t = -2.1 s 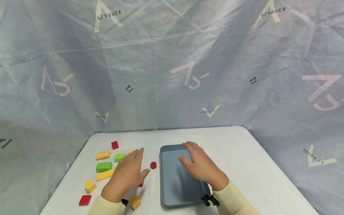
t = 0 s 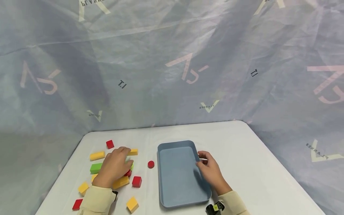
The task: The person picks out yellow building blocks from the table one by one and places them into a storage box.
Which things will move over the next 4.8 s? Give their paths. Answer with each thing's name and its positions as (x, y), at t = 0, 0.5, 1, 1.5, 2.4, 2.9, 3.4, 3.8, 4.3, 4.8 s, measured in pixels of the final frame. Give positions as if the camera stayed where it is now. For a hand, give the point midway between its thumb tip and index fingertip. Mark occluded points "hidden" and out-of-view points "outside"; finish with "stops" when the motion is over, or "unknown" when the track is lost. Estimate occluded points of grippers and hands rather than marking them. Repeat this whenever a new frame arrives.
short yellow rectangular block: (133, 152) (133, 152) (133, 152) (133, 152) (134, 151) (134, 151) (136, 151) (143, 147) (152, 147) (159, 149)
left hand: (131, 157) (132, 156) (129, 157) (128, 157) (128, 153) (129, 153) (132, 152) (140, 149) (149, 149) (155, 151)

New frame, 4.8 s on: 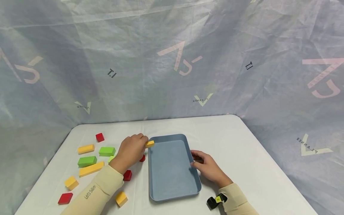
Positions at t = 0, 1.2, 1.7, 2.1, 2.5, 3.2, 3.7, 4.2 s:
short yellow rectangular block: (149, 144) (157, 151) (160, 156) (161, 159) stops
left hand: (146, 146) (154, 151) (158, 155) (159, 158) (160, 159) (161, 159) (156, 155) (146, 148)

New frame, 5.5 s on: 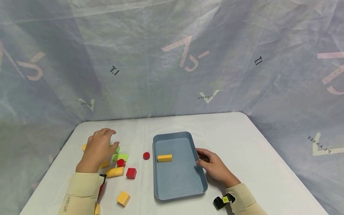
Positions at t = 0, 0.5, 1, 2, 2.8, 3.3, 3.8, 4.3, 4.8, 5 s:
yellow cylinder block: (84, 148) hidden hidden (97, 146) (97, 147) (97, 148) (98, 146) (99, 140) (103, 135) (106, 134)
left hand: (116, 139) (108, 140) (103, 142) (97, 150) (94, 150) (94, 151) (95, 149) (97, 145) (100, 139) (105, 137)

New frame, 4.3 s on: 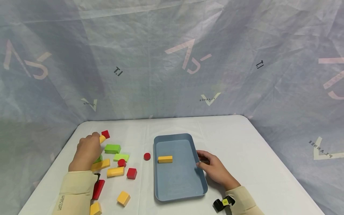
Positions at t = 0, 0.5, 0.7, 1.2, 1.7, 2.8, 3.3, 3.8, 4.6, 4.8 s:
yellow cylinder block: (102, 139) (105, 134) (108, 133) (114, 133) (123, 133) (147, 144) (154, 149) (162, 155) (170, 165) (170, 166)
left hand: (99, 145) (102, 139) (107, 137) (112, 136) (121, 136) (145, 148) (152, 151) (161, 158) (169, 167) (169, 168)

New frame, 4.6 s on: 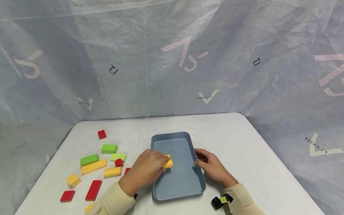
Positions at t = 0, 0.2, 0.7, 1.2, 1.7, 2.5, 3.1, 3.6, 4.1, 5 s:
yellow cylinder block: (168, 164) (168, 166) (169, 170) (168, 172) (167, 172) (167, 172) (165, 174) stops
left hand: (167, 166) (167, 167) (166, 173) (166, 173) (166, 173) (166, 170) (155, 159) (145, 152) (135, 153) (111, 157)

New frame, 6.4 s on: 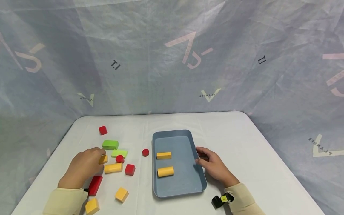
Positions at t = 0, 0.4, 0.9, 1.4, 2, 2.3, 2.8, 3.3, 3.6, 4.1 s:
long yellow rectangular block: (103, 159) (105, 160) (104, 162) (108, 160) (118, 154) (125, 151) (137, 148) (146, 145) (153, 144) (163, 143)
left hand: (103, 163) (103, 164) (102, 165) (106, 163) (114, 156) (119, 154) (127, 150) (137, 144) (145, 144) (156, 145)

